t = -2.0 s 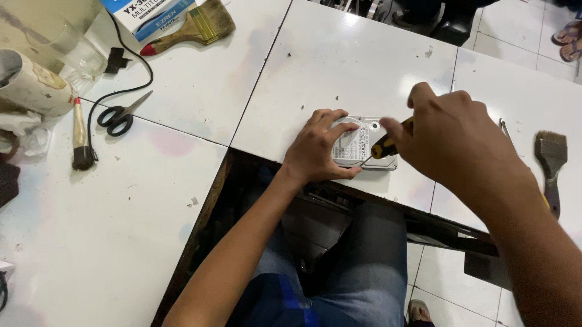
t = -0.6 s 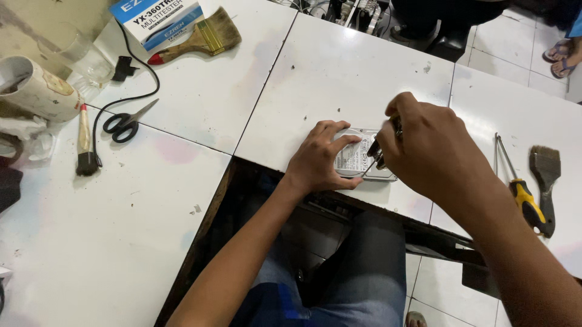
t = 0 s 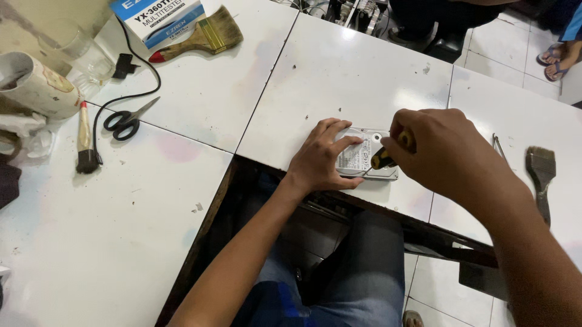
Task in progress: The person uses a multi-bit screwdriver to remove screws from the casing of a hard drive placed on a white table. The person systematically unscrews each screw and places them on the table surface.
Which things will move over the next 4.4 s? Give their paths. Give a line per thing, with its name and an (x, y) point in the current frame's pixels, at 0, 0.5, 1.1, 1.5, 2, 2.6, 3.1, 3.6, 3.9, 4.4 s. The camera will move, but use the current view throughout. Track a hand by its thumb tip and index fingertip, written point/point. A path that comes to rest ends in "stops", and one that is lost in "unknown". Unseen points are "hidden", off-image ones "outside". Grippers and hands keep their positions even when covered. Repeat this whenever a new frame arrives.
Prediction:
black and yellow multi-bit screwdriver: (389, 153) (411, 156) (412, 143) (400, 150) (405, 141) (400, 140) (401, 140) (405, 133) (395, 136) (399, 146)
left hand: (359, 180)/(359, 139) (357, 178)/(364, 165) (373, 174)/(378, 167) (370, 178)/(373, 170) (387, 165)/(392, 145) (400, 176)/(398, 146) (394, 160)/(407, 126) (404, 161)/(400, 130) (393, 172)/(399, 144) (382, 185)/(393, 135)
right hand: (389, 141)/(399, 145) (414, 167)/(408, 157) (393, 152)/(400, 122) (404, 132)/(409, 120) (391, 139)/(393, 123) (398, 150)/(396, 130) (404, 148)/(399, 134) (390, 129)/(410, 126) (391, 148)/(385, 121) (402, 132)/(416, 121)

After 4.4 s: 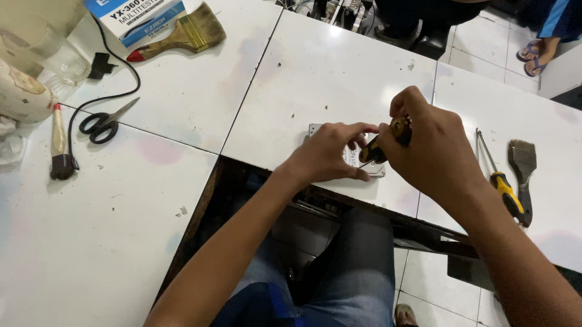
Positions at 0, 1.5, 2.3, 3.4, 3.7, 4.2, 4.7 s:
black and yellow multi-bit screwdriver: (384, 144) (431, 127) (406, 135) (397, 147) (389, 163) (390, 169) (387, 168)
left hand: (369, 183)/(379, 132) (338, 147)/(335, 147) (319, 185)/(343, 143) (342, 208)/(355, 156) (345, 207)/(357, 157) (341, 199)/(356, 152) (342, 198)/(357, 152)
right hand: (387, 130)/(400, 118) (445, 121)/(470, 104) (415, 136)/(412, 124) (397, 138)/(408, 133) (387, 161)/(388, 152) (389, 169)/(386, 159) (389, 167)/(386, 157)

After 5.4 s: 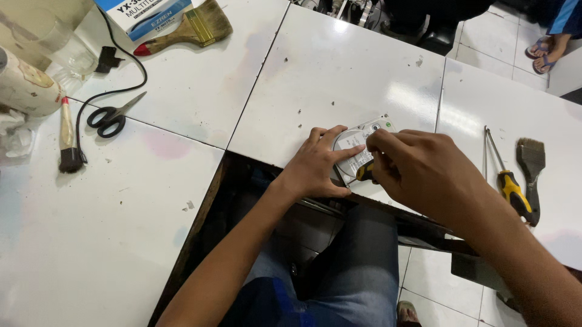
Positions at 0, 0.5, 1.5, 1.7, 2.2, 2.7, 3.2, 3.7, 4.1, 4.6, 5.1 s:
black and yellow multi-bit screwdriver: (371, 169) (373, 173) (396, 164) (403, 158) (388, 157) (391, 154) (387, 161) (380, 160) (396, 156) (401, 158) (383, 154)
left hand: (349, 196)/(363, 147) (359, 189)/(362, 176) (360, 186)/(366, 179) (364, 184)/(369, 178) (347, 157)/(369, 159) (344, 163)/(370, 159) (346, 164)/(371, 161) (347, 163)/(369, 158) (342, 161)/(370, 162) (357, 167)/(357, 162) (357, 166)/(356, 162)
right hand: (376, 154)/(375, 153) (373, 163)/(375, 164) (391, 181)/(378, 151) (383, 171)/(401, 134) (376, 159)/(394, 153) (389, 154)/(394, 126) (381, 149)/(386, 134) (386, 128)/(405, 149) (382, 160)/(402, 144) (388, 159)/(410, 129) (381, 135)/(397, 133)

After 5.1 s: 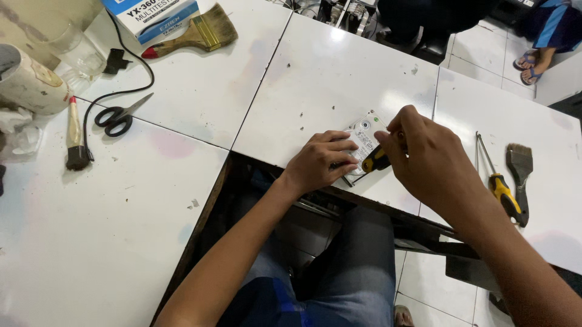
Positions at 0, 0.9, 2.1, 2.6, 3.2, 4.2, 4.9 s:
right hand: (381, 136)/(395, 134) (386, 140)/(397, 145) (373, 159)/(371, 136) (390, 125)/(417, 144) (399, 137)/(404, 126) (374, 143)/(390, 144) (387, 134)/(415, 151)

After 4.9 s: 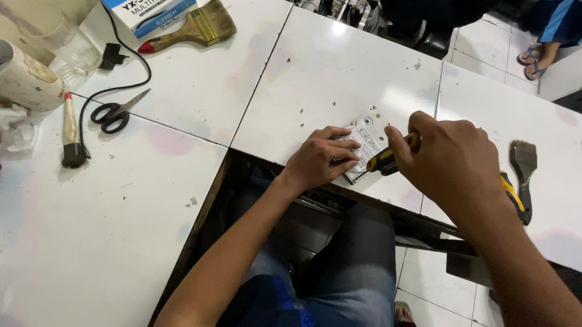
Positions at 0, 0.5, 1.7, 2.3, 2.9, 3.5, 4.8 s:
black and yellow multi-bit screwdriver: (391, 157) (386, 158) (388, 161) (395, 162) (387, 154) (402, 151) (421, 167)
silver hard drive: (362, 145) (363, 145) (361, 144) (360, 144) (361, 143) (374, 141) (382, 141)
left hand: (357, 164)/(359, 159) (358, 163)/(360, 159) (352, 187)/(361, 165) (353, 186)/(361, 165) (353, 184)/(362, 165) (364, 179)/(373, 161) (369, 179)/(371, 174)
right hand: (389, 130)/(418, 148) (381, 131)/(398, 135) (382, 132)/(408, 150) (391, 162)/(394, 143) (385, 162)/(376, 137) (408, 142)/(416, 123) (426, 179)/(413, 165)

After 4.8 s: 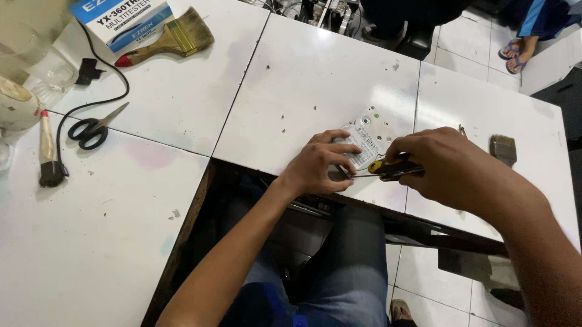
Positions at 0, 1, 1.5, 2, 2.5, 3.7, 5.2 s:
black and yellow multi-bit screwdriver: (397, 167) (394, 167) (396, 166) (382, 159) (385, 155) (405, 148) (391, 150)
left hand: (351, 181)/(352, 176) (359, 178)/(367, 170) (342, 170)/(363, 170) (361, 175)/(365, 170) (360, 176)/(374, 140) (395, 170)/(398, 141) (345, 175)/(359, 150)
right hand: (402, 179)/(390, 166) (410, 174)/(379, 171) (413, 174)/(382, 169) (409, 148)/(378, 149) (393, 146)/(388, 136) (404, 144)/(404, 129) (391, 150)/(387, 134)

